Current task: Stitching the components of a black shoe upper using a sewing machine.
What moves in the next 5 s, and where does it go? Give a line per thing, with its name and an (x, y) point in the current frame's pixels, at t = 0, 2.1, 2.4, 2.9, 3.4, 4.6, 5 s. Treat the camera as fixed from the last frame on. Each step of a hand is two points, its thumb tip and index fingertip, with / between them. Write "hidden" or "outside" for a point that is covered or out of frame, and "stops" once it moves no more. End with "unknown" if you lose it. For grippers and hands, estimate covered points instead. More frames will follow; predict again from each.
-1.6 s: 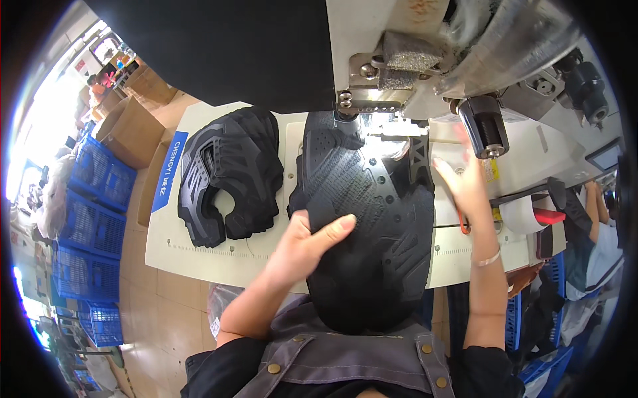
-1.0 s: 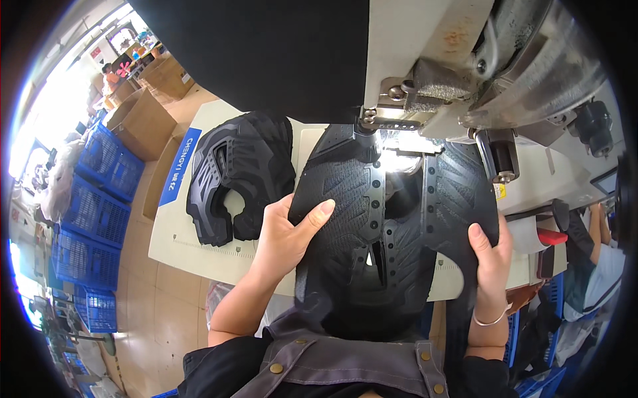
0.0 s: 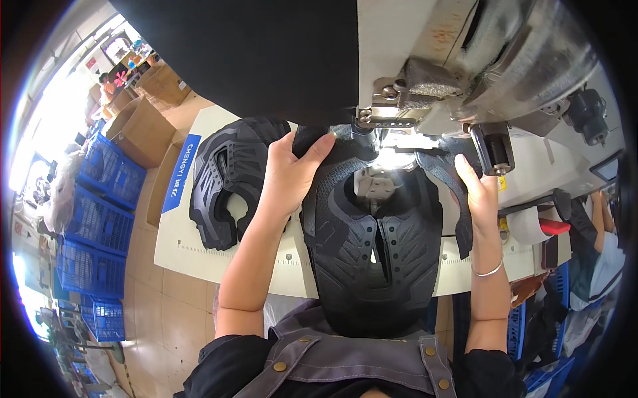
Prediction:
black shoe upper: (369, 147) (237, 176) stops
black shoe upper: (374, 249) (382, 254) (374, 240) (380, 218) (387, 211) (391, 200) (390, 187)
left hand: (330, 135)/(330, 138) (307, 218)/(317, 212) (317, 217)/(328, 203) (331, 183)/(335, 170) (340, 183)/(344, 171) (347, 194)/(345, 174) (347, 166)/(347, 148)
right hand: (459, 156)/(451, 148) (440, 219)/(433, 196) (450, 183)/(439, 164) (450, 170)/(444, 158) (449, 197)/(442, 169) (453, 201)/(458, 173) (452, 180)/(453, 157)

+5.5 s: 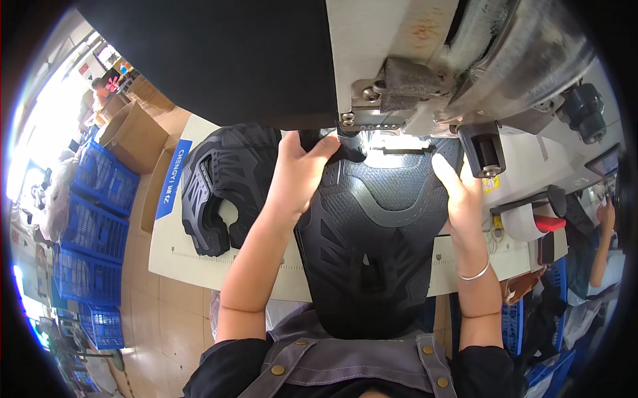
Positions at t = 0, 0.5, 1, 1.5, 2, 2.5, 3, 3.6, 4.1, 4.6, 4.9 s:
black shoe upper: (384, 174) (379, 186) (350, 191) (369, 193) (376, 186) (379, 186) (383, 196) (377, 211) (384, 200) (378, 168) (370, 153)
left hand: (335, 134)/(334, 123) (314, 213)/(329, 209) (367, 213)/(370, 203) (352, 203)/(355, 189) (347, 194)/(348, 179) (342, 175)/(346, 157) (353, 201)/(363, 210) (351, 227)/(361, 224) (323, 205)/(327, 202) (322, 159)/(324, 161) (325, 141)/(327, 143)
right hand: (439, 161)/(439, 138) (425, 201)/(425, 185) (424, 260)/(419, 262) (449, 164)/(446, 156) (447, 160)/(441, 151) (446, 163)/(439, 155) (440, 186)/(436, 176) (446, 172)/(451, 148) (467, 210)/(459, 197) (456, 168)/(448, 159) (451, 155)/(446, 147)

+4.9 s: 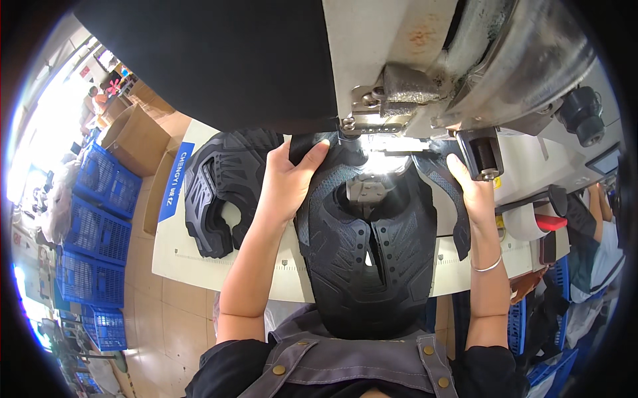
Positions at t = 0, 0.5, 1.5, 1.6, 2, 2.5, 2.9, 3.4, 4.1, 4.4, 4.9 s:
black shoe upper: (369, 154) (275, 153) (231, 185) stops
black shoe upper: (369, 256) (369, 256) (370, 252) (378, 253) (386, 244) (374, 221) (375, 214) (376, 211) (383, 200) (381, 193) (381, 177)
left hand: (325, 143)/(327, 145) (261, 121)/(255, 115) (331, 236)/(302, 210) (321, 229)/(298, 227) (331, 238)/(345, 227) (319, 202)/(328, 186) (328, 185)/(331, 177) (329, 183)/(331, 179) (337, 192)/(331, 171) (335, 174)/(332, 156) (332, 140)/(330, 128)
right hand: (451, 154)/(446, 146) (418, 113)/(406, 111) (439, 196)/(439, 194) (450, 178)/(444, 178) (442, 155)/(432, 156) (441, 204)/(434, 178) (443, 192)/(438, 172) (447, 199)/(442, 176) (444, 198)/(451, 173) (444, 184)/(446, 161) (439, 160)/(438, 138)

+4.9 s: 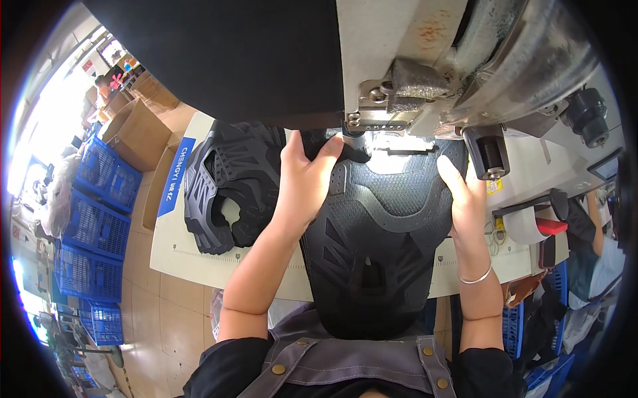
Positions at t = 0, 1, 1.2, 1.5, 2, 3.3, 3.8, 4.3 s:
black shoe upper: (387, 177) (380, 190) (367, 189) (377, 189) (380, 185) (366, 209) (390, 203) (387, 196)
left hand: (338, 138)/(336, 125) (374, 230)/(378, 221) (374, 212)/(382, 201) (364, 205)/(373, 194) (358, 196)/(360, 185) (369, 223)/(376, 224) (338, 210)/(344, 202) (333, 182)/(336, 175)
right hand: (444, 162)/(444, 140) (420, 221)/(415, 209) (423, 258)/(412, 266) (449, 175)/(438, 162) (457, 159)/(450, 140) (432, 230)/(432, 207) (473, 201)/(464, 188) (462, 201)/(456, 190)

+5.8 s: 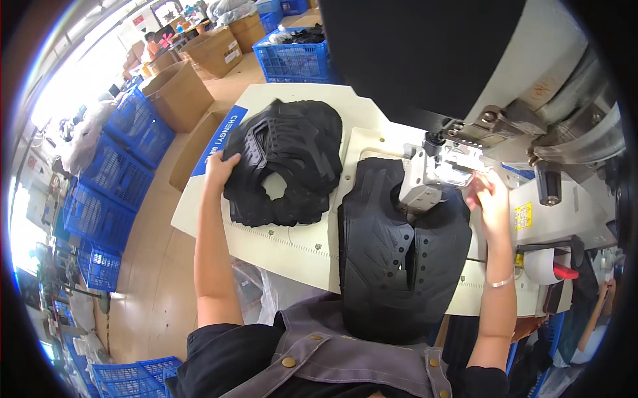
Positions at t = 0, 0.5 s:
black shoe upper: (282, 156) (298, 159)
left hand: (239, 155)/(231, 151) (282, 123)/(266, 112)
right hand: (473, 179)/(468, 171) (451, 252)/(471, 228)

